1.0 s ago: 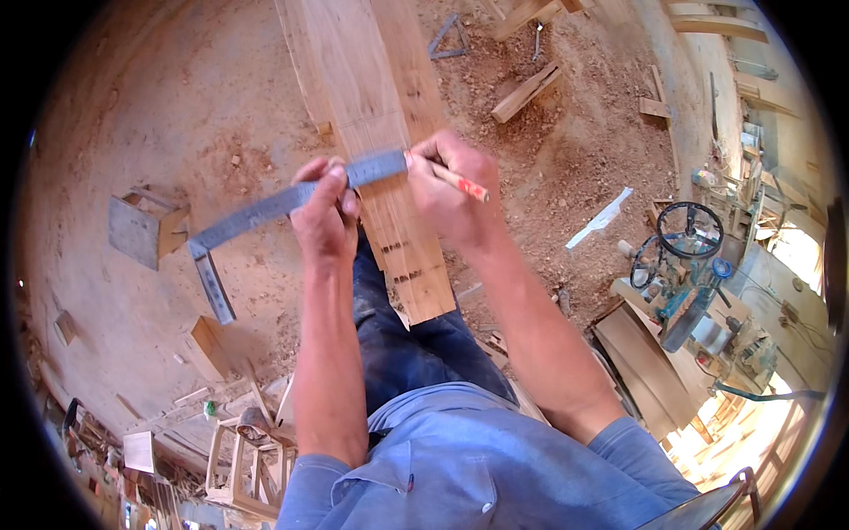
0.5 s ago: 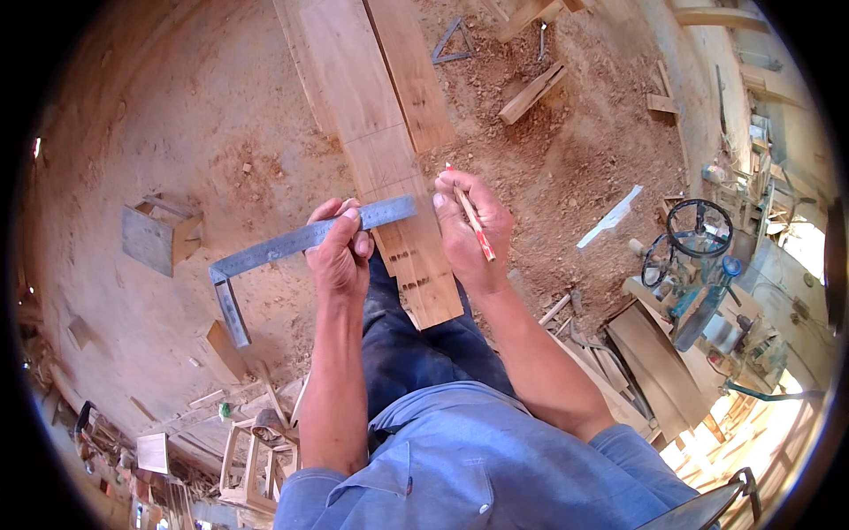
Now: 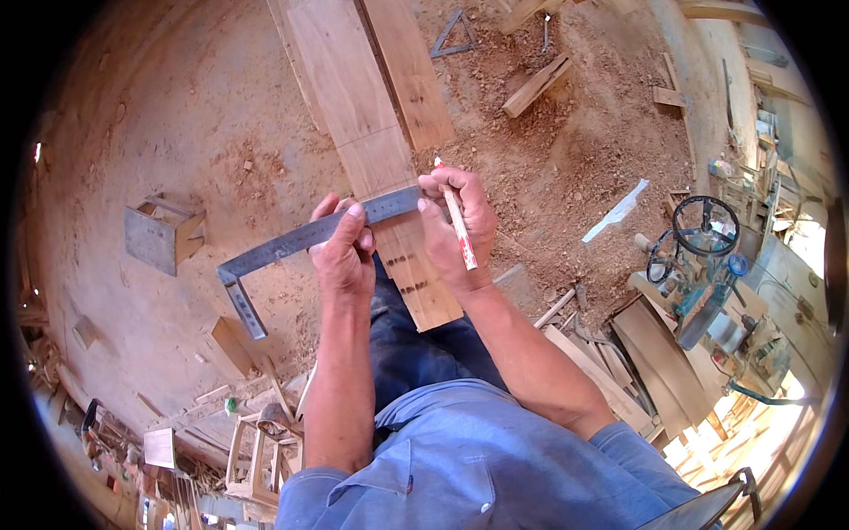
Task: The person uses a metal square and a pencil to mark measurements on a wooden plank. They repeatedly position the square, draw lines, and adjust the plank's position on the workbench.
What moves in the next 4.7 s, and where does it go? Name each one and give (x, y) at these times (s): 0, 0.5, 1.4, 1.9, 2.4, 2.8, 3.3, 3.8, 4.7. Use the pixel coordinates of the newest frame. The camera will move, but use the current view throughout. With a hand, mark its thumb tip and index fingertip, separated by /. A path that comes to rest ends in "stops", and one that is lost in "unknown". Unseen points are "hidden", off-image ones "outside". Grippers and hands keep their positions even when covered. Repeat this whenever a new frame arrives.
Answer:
red and tan pencil: (456, 219) (457, 227) (459, 222) (454, 217) (458, 223) (447, 221) (443, 223) (436, 225) (431, 218)
left hand: (355, 209)/(333, 197) (356, 206)/(339, 201) (356, 204)/(345, 200) (347, 209)/(339, 202) (343, 205)/(333, 200) (347, 208)/(337, 203) (338, 211)/(329, 200) (337, 205)/(328, 198) (342, 199)/(334, 194)

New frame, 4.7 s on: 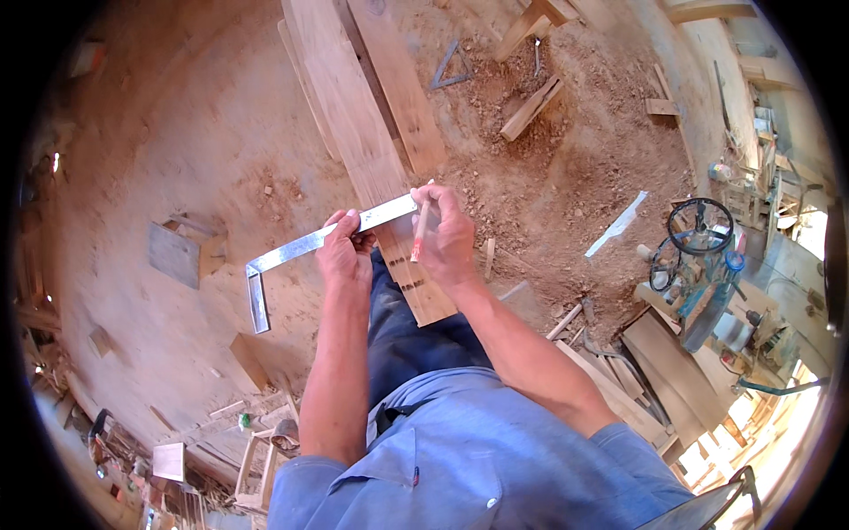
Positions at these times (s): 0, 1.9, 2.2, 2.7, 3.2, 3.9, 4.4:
L-shaped metal try square: (305, 244) (454, 447) (425, 461) (433, 464) (431, 457) hidden hidden
red and tan pencil: (422, 225) (401, 457) (384, 453) (407, 457) (408, 444) hidden hidden
left hand: (351, 214)/(344, 211) (317, 288)/(328, 260) (337, 314)/(351, 291) (346, 310)/(361, 287) (344, 306)/(356, 282) (326, 315)/(339, 292) (324, 300)/(331, 282)
right hand: (415, 219)/(422, 197) (410, 451)/(407, 450) (392, 450)/(391, 449) (410, 455)/(408, 455) (409, 445)/(407, 448) (419, 446)/(420, 448) (412, 446)/(424, 450)

